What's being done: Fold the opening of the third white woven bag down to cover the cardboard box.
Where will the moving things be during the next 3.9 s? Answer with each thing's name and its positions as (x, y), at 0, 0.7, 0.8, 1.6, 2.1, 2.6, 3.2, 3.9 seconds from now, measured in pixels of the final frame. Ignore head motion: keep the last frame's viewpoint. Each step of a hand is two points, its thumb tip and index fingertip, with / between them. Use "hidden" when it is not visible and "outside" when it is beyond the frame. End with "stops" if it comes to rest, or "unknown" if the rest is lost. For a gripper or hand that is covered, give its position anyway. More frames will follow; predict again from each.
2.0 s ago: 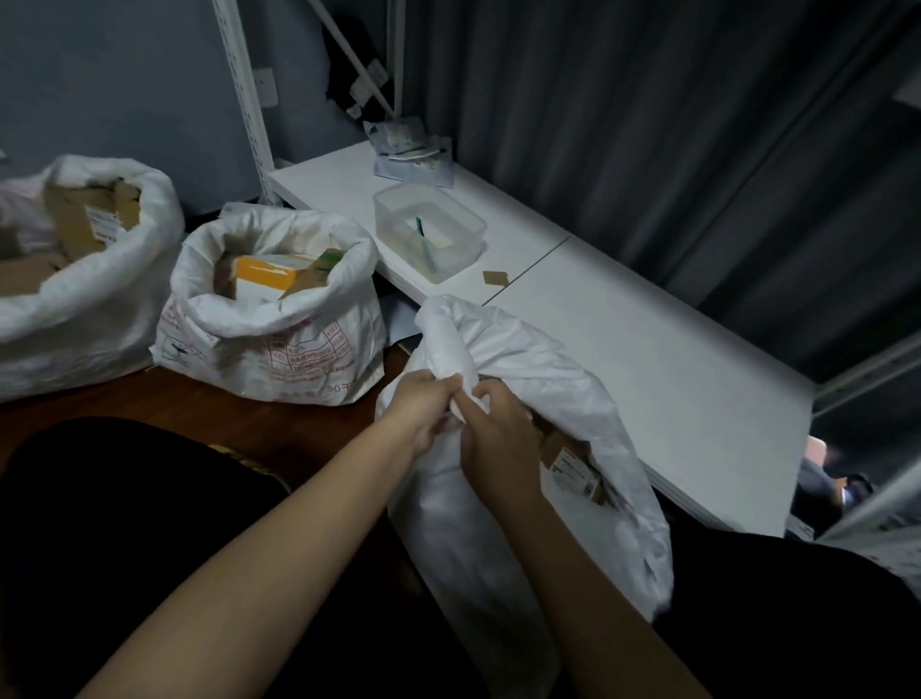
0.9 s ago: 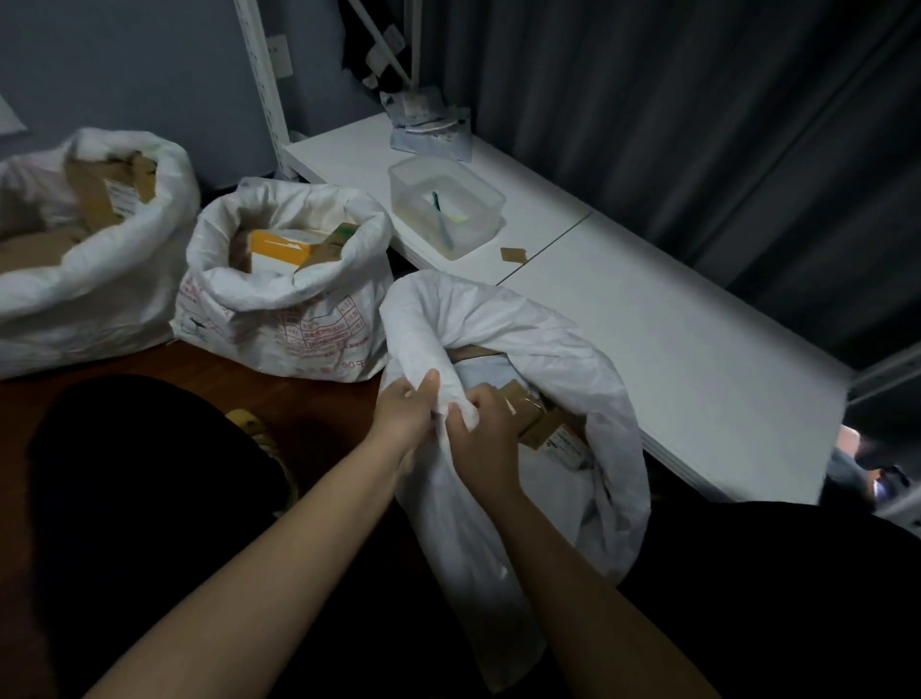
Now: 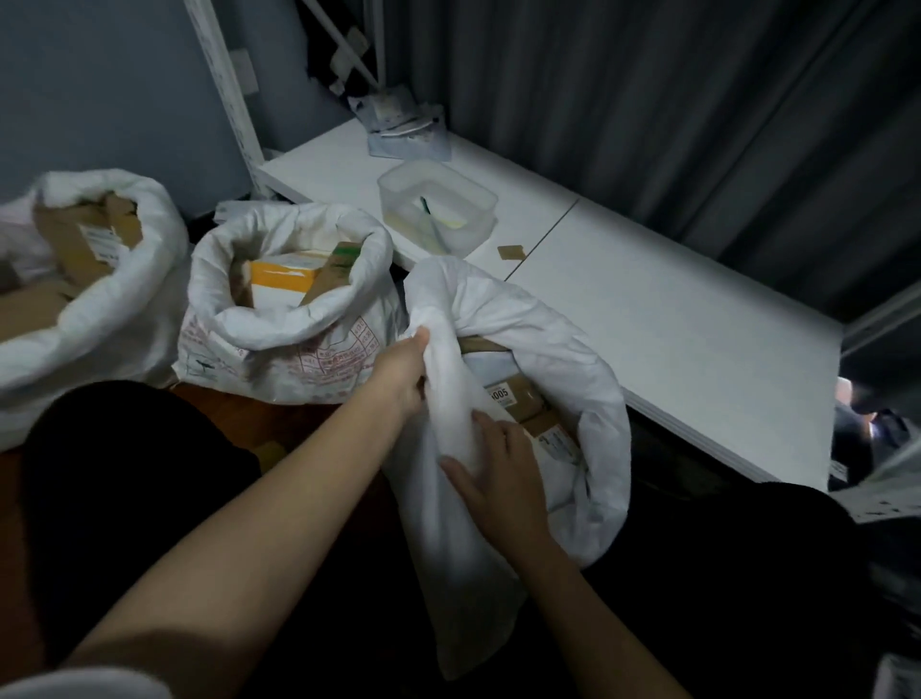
white woven bag of parcels: (504, 435) (481, 457) (482, 458) (481, 462) (501, 469) (514, 453) (529, 442) (489, 455)
left hand: (425, 323)/(427, 347) (437, 405)/(445, 404) (441, 400)/(440, 410) (443, 410)/(411, 395) (521, 452)/(517, 404) (611, 395)/(618, 373) (632, 420)/(628, 393) (605, 470)/(569, 420)
right hand: (445, 454)/(474, 418) (438, 469)/(471, 429) (463, 461)/(471, 450) (473, 543)/(499, 469) (586, 525)/(579, 476) (672, 440)/(682, 395) (681, 449)/(709, 407) (662, 401)/(649, 382)

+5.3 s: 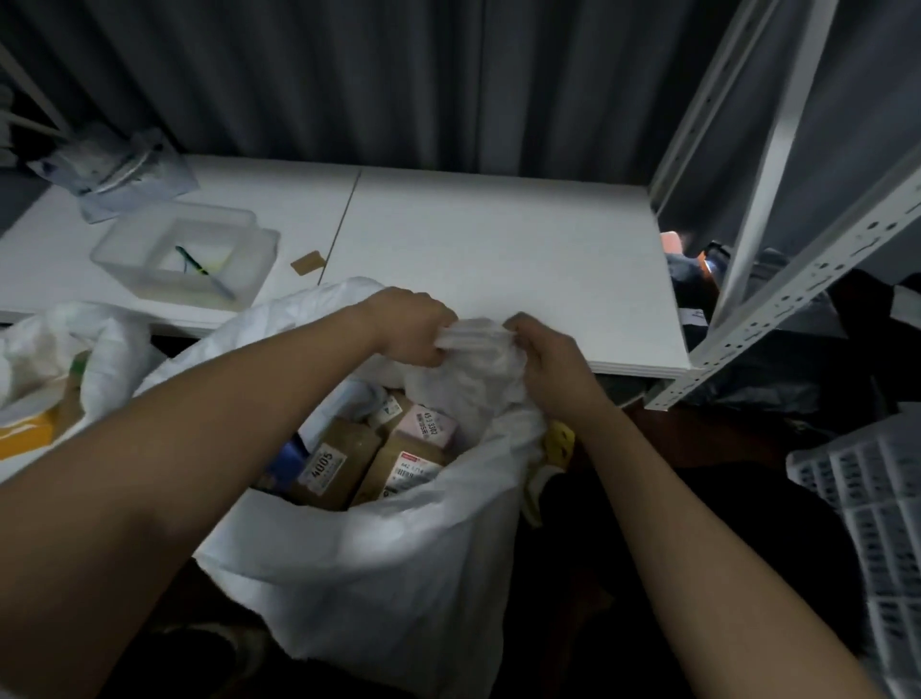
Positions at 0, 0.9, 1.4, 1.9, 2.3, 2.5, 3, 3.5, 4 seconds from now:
white woven bag of parcels: (371, 490) (321, 517) (315, 512) (317, 508) (311, 507) (305, 520) (293, 505) (299, 503) (283, 494)
left hand: (442, 350)/(441, 333) (377, 394)/(386, 360) (394, 371)/(379, 374) (385, 396)/(381, 379) (355, 386)/(346, 359) (335, 412)/(339, 367) (296, 421)/(299, 379) (290, 439)/(298, 405) (252, 398)/(263, 362)
right hand: (525, 355)/(495, 340) (458, 346)/(460, 376) (424, 358)/(429, 368) (377, 383)/(378, 374) (360, 373)/(364, 357) (361, 363)/(358, 386) (312, 368)/(313, 385) (333, 379)/(364, 383) (263, 387)/(267, 339)

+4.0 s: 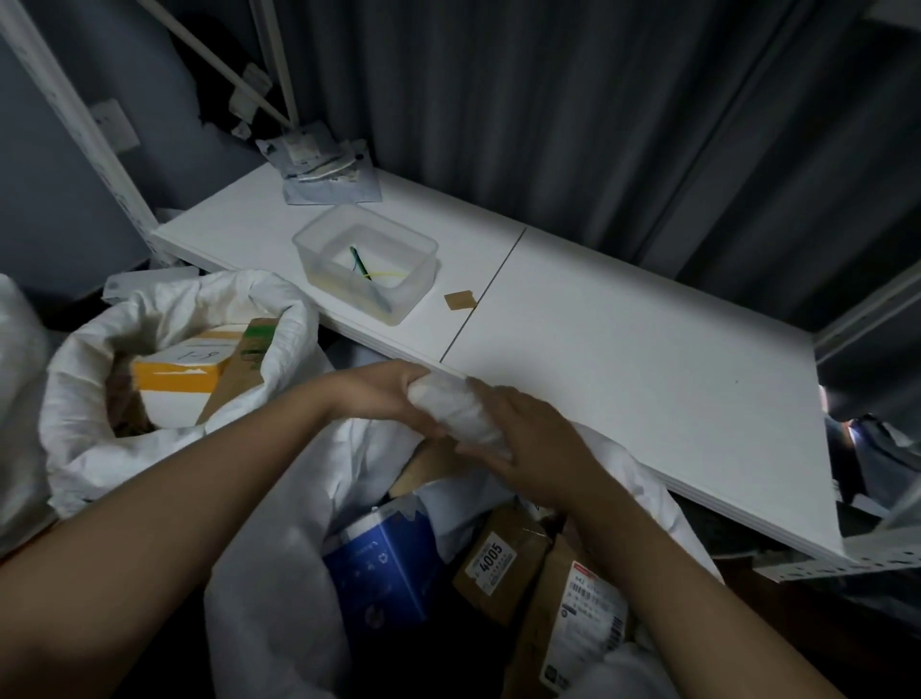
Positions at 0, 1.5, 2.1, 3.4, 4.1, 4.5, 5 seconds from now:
white woven bag of parcels: (443, 551) (429, 546) (428, 559) (488, 617) (494, 625) (498, 597) (501, 618)
left hand: (440, 439)/(451, 404) (375, 457)/(363, 423) (325, 459)/(315, 447) (352, 477)/(323, 475) (379, 532)/(353, 519) (366, 550)/(320, 542) (389, 590)/(362, 538)
right hand: (462, 436)/(468, 386) (390, 404)/(390, 390) (358, 390)/(391, 416) (388, 604)/(374, 563) (412, 638)/(414, 557) (446, 653)/(437, 603) outside/(473, 653)

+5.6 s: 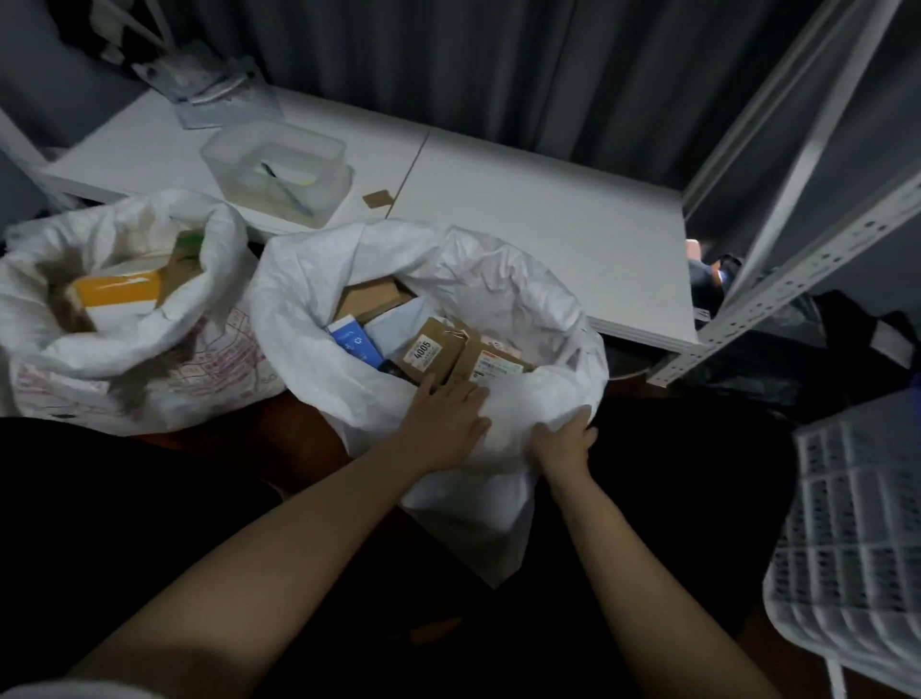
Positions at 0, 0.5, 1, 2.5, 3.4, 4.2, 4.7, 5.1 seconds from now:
white woven bag of parcels: (439, 382) (428, 377) (419, 373) (407, 360) (396, 349) (404, 357) stops
left hand: (488, 416)/(487, 388) (526, 379)/(516, 362) (545, 379)/(522, 373) (502, 282)/(497, 276) (354, 334)/(329, 308) (314, 382)/(281, 336) (315, 394)/(307, 351) (307, 399)/(297, 354)
right hand: (534, 425)/(584, 409) (538, 366)/(544, 363) (537, 373)/(520, 367) (508, 321)/(526, 335) (506, 356)/(532, 357) (511, 367)/(508, 375) (523, 396)/(530, 386) (508, 380)/(506, 389)

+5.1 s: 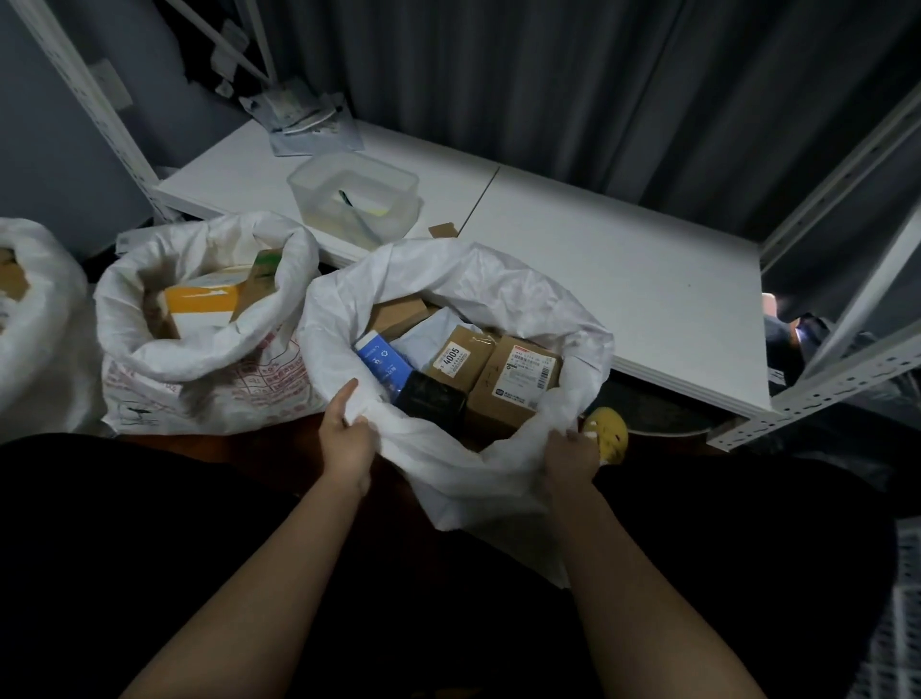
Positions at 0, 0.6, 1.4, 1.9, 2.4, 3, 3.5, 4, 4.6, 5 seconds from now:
white woven bag of parcels: (460, 396) (464, 398) (461, 411) (464, 404) (459, 395) (442, 380) (394, 357) (401, 341) (411, 359) (408, 358)
left hand: (358, 428)/(354, 381) (363, 390)/(330, 389) (372, 430)/(365, 415) (374, 358)/(310, 339) (347, 363)/(327, 319) (324, 307)/(306, 274) (357, 226)/(343, 251) (369, 279)/(362, 263) (378, 267)/(362, 276) (391, 259)/(391, 275)
right hand: (560, 431)/(557, 440) (591, 446)/(604, 456) (598, 424)/(589, 455) (523, 351)/(539, 326) (496, 300)/(501, 298) (471, 270)/(480, 245) (370, 235)/(401, 250) (399, 289)/(390, 255) (417, 286)/(413, 268) (421, 276)/(424, 264)

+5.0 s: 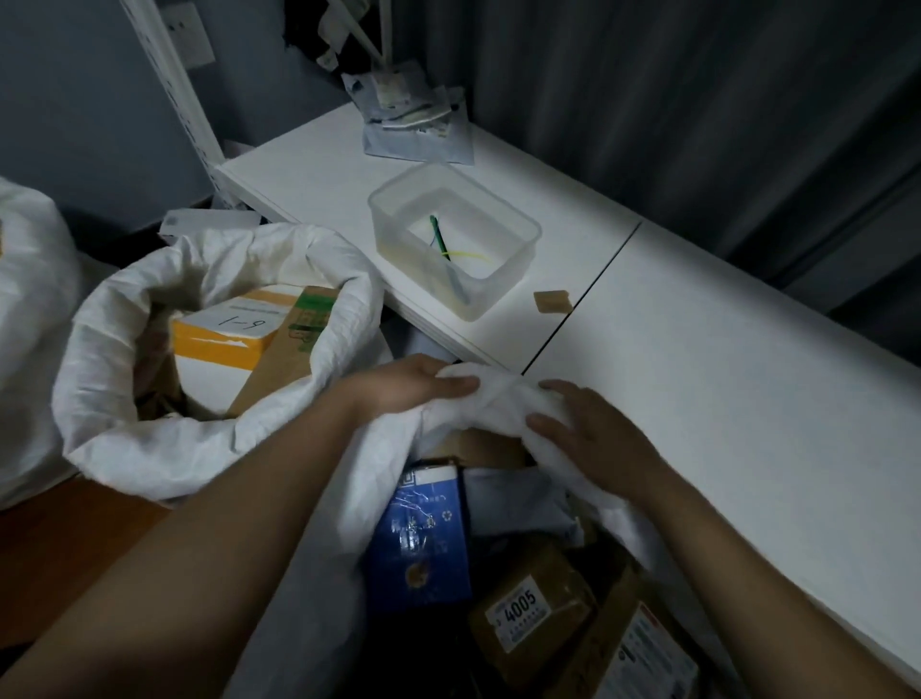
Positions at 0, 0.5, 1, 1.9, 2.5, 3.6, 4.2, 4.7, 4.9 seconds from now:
white woven bag of parcels: (475, 555) (488, 571) (500, 577) (469, 584) (466, 605) (487, 669) (499, 650) (488, 632) (483, 624)
left hand: (486, 383)/(479, 396) (511, 398)/(501, 410) (544, 405)/(539, 388) (652, 473)/(619, 453) (717, 542)/(679, 512) (430, 572)/(417, 514) (338, 519)/(335, 515) (403, 558)/(345, 491) (359, 522)/(359, 507)
right hand: (526, 417)/(531, 383) (539, 448)/(551, 413) (592, 465)/(613, 432) (687, 577)/(694, 587) (704, 646)/(728, 626) outside (378, 540)/(354, 479) (407, 478)/(385, 456) (400, 493)/(380, 447)

